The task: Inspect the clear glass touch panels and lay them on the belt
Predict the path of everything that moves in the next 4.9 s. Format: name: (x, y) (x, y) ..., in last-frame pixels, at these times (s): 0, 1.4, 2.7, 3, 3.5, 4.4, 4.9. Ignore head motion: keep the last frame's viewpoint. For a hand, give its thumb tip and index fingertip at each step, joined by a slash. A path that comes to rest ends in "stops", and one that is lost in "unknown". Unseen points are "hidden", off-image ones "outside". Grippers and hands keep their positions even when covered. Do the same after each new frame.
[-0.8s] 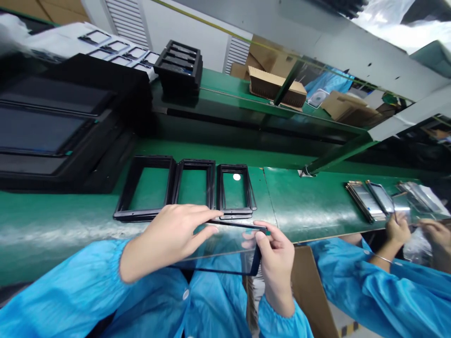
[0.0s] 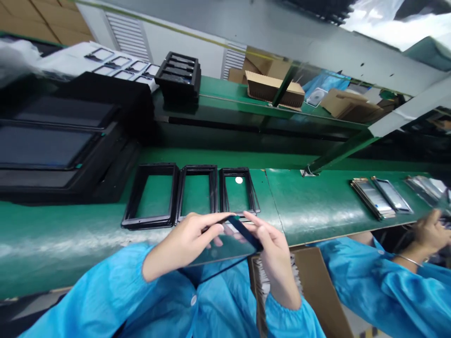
glass touch panel with black frame: (220, 246) (232, 242) (18, 99) (39, 98) (76, 109) stops
clear glass touch panel: hidden hidden (309, 217) (309, 217) (306, 237) (261, 263) (255, 250)
black plastic bezel frame: (198, 192) (198, 192) (198, 192) (198, 192) (198, 192) (236, 230) (236, 228)
left hand: (225, 226)/(237, 216) (207, 217)/(208, 196) (83, 122)/(86, 118) (96, 114)/(100, 117) (194, 165)/(195, 163) (217, 211)/(219, 191) (220, 215)/(221, 195)
right hand: (254, 224)/(243, 214) (266, 225)/(262, 220) (251, 219)/(252, 206) (289, 217)/(292, 207) (283, 249)/(288, 234) (257, 239)/(261, 217) (254, 237)/(261, 216)

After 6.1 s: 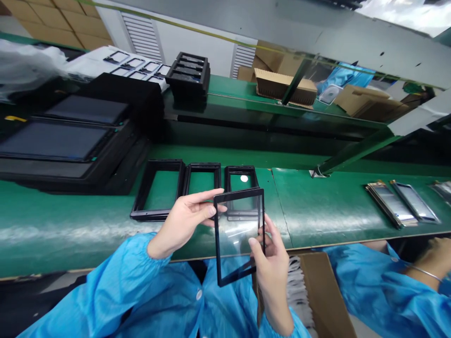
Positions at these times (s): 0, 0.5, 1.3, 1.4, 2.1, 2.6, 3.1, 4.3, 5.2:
clear glass touch panel: (240, 236) (248, 255) (236, 239) (238, 236) (239, 242) (236, 248) (219, 248) (243, 257) (231, 249)
black plastic bezel frame: (240, 235) (239, 253) (230, 240) (231, 237) (231, 242) (234, 248) (217, 248) (238, 256) (232, 248)
left hand: (221, 208)/(222, 190) (225, 223)/(227, 206) (217, 217)/(218, 204) (214, 214)/(211, 202) (212, 216)/(203, 204) (229, 226)/(237, 217) (242, 233)/(253, 228) (232, 242)/(243, 216) (235, 226)/(245, 219)
right hand: (253, 236)/(264, 216) (271, 222)/(269, 207) (271, 223)/(259, 228) (279, 222)/(266, 228) (284, 224)/(271, 230) (267, 232)/(263, 226) (254, 232)/(249, 224) (248, 226)/(239, 234) (263, 226)/(261, 221)

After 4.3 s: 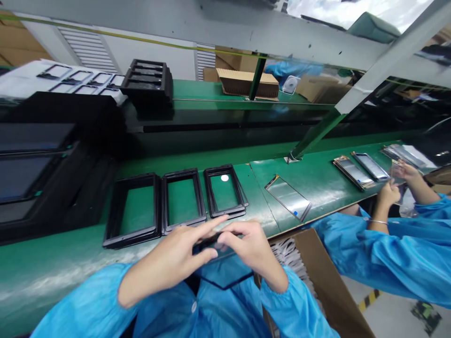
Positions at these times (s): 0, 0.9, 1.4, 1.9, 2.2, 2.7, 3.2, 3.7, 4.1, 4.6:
clear glass touch panel: (222, 258) (218, 251) (25, 98) (26, 89) (50, 106) stops
black plastic bezel frame: (222, 258) (218, 251) (25, 98) (26, 89) (50, 106) stops
clear glass touch panel: (288, 198) (288, 198) (288, 198) (288, 198) (287, 199) (288, 222) (246, 253) (228, 245) (221, 249) (220, 251)
black plastic bezel frame: (183, 200) (183, 200) (183, 200) (183, 200) (183, 200) (182, 200) (211, 234) (215, 237) (222, 241) (220, 241)
left hand: (213, 246)/(222, 217) (215, 229)/(225, 220) outside (66, 87)/(59, 82) (166, 159)/(169, 157) (172, 171)/(171, 170) (195, 214)/(197, 195) (196, 222)/(200, 206) (198, 223)/(202, 206) (190, 218)/(199, 210)
right hand: (226, 225)/(220, 236) (242, 221)/(241, 217) (248, 204)/(244, 197) (280, 210)/(279, 203) (275, 211)/(279, 203) (290, 237)/(285, 229) (258, 238)/(265, 218) (242, 236)/(250, 217) (239, 237)/(248, 216) (239, 240)/(248, 217)

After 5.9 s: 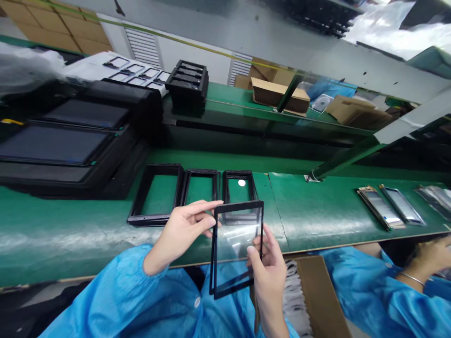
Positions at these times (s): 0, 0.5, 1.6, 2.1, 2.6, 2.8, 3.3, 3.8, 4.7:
clear glass touch panel: (238, 249) (237, 246) (233, 260) (230, 245) (230, 249) (224, 255) (223, 251) (227, 259) (236, 247)
black plastic bezel frame: (235, 246) (237, 247) (231, 260) (227, 246) (227, 249) (223, 255) (220, 251) (221, 259) (233, 248)
left hand: (220, 218)/(223, 203) (220, 215)/(222, 201) (226, 244)/(240, 217) (213, 224)/(201, 208) (213, 226)/(216, 206) (230, 234)/(237, 229) (228, 225)/(236, 220) (222, 226)/(225, 214) (224, 227)/(235, 210)
right hand: (251, 244)/(262, 225) (250, 245)/(262, 225) (250, 229)/(241, 224) (277, 226)/(265, 239) (266, 235)/(262, 229) (259, 238)/(254, 233) (261, 232)/(247, 218) (263, 226)/(248, 241) (273, 233)/(267, 231)

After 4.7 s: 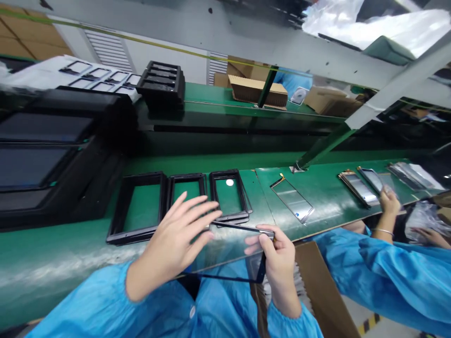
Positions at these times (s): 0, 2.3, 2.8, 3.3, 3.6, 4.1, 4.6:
clear glass touch panel: (292, 200) (292, 200) (292, 200) (292, 200) (292, 200) (289, 204) (290, 227)
black plastic bezel frame: (187, 197) (187, 197) (187, 197) (187, 197) (187, 197) (183, 205) (193, 209)

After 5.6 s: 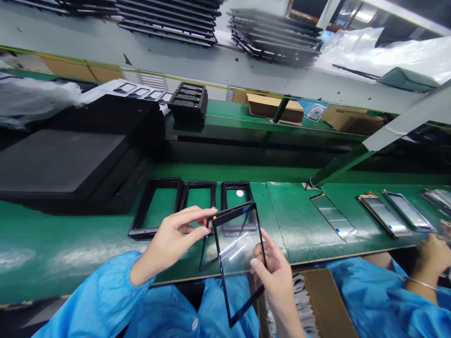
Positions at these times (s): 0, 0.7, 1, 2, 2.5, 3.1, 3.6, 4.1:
clear glass touch panel: (241, 261) (226, 244) (224, 242) (235, 262) (246, 243) (224, 242) (244, 245) (257, 251)
black plastic bezel frame: (225, 238) (234, 251) (235, 252) (229, 271) (227, 253) (229, 263) (228, 262) (228, 266)
left hand: (211, 227)/(217, 211) (214, 225)/(215, 205) (215, 223)/(215, 206) (222, 250)/(234, 226) (212, 231)/(203, 216) (228, 242)/(236, 237) (231, 233)/(239, 226) (224, 238)/(226, 222)
right hand: (251, 258)/(259, 232) (246, 255)/(258, 232) (246, 258)/(258, 233) (249, 241)/(238, 237) (275, 234)/(266, 244) (265, 244)/(262, 239) (270, 235)/(253, 230) (269, 234)/(252, 250)

